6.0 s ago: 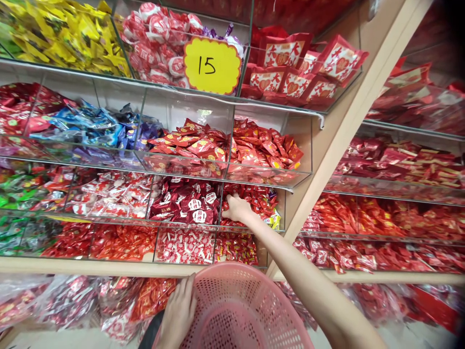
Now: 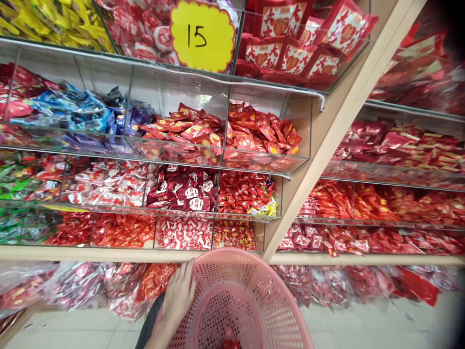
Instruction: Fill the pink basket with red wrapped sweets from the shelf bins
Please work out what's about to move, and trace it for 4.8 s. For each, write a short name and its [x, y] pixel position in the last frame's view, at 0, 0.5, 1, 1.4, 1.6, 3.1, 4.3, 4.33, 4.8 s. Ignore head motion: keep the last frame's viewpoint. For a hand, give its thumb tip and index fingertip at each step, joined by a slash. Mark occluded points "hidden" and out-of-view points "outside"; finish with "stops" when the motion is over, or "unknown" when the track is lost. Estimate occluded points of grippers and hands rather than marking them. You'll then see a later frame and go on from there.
pink plastic basket: [234, 310] [234, 311] [232, 305] [232, 300] stops

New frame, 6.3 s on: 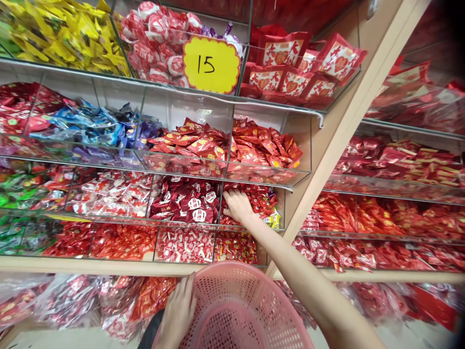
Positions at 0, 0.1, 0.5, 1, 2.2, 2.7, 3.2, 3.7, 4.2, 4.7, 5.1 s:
pink plastic basket: [235, 317] [235, 318] [235, 318] [236, 319] [240, 338] [240, 341] [239, 345] [239, 341] stops
first handful of red wrapped sweets: hidden hidden hidden [243, 197] [226, 298] [220, 310] [226, 315] outside hidden hidden hidden
right hand: [225, 209]/[226, 198] [226, 210]/[226, 199] [225, 205]/[226, 195] [237, 196]/[239, 193] [228, 284]/[221, 282] [217, 294]/[215, 289] [229, 294]/[216, 295] outside unknown

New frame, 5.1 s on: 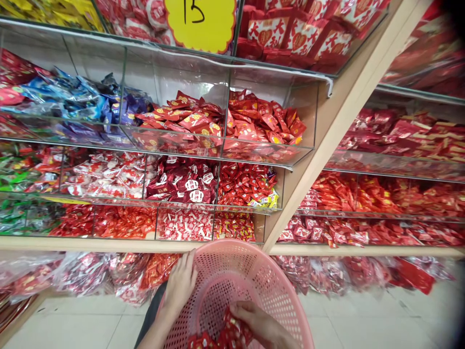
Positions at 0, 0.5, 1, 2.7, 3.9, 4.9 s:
pink plastic basket: [235, 303] [234, 306] [235, 303] [235, 300] [231, 288] [232, 289]
right hand: [231, 308]/[230, 319] [227, 322]/[227, 319] [222, 341]/[215, 338] [214, 321]/[203, 314] [221, 192]/[218, 162] [221, 187]/[220, 171]

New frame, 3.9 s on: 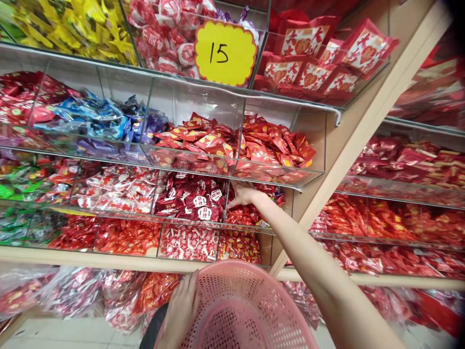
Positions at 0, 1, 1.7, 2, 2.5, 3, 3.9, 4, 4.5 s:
pink plastic basket: [237, 318] [238, 320] [238, 318] [238, 318] [237, 317] [239, 320] [242, 341] [242, 343] [242, 348]
second handful of red wrapped sweets: hidden hidden hidden hidden hidden [246, 190] [232, 297] [234, 298] [234, 314]
right hand: [228, 209]/[227, 178] [229, 204]/[228, 188] [227, 196]/[228, 183] [226, 197]/[228, 181] [230, 181]/[231, 176] [236, 190]/[240, 185] [232, 302]/[232, 284] [243, 291]/[234, 283] [234, 293]/[235, 299]

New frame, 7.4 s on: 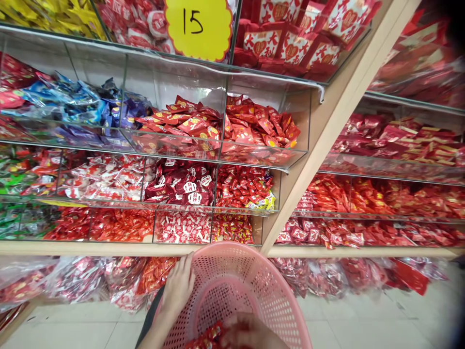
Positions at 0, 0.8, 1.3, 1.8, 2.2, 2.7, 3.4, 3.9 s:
pink plastic basket: [232, 306] [232, 308] [231, 305] [231, 308] [231, 309] [229, 300] [227, 288] [227, 287]
right hand: [229, 335]/[227, 334] [234, 309]/[233, 310] unknown

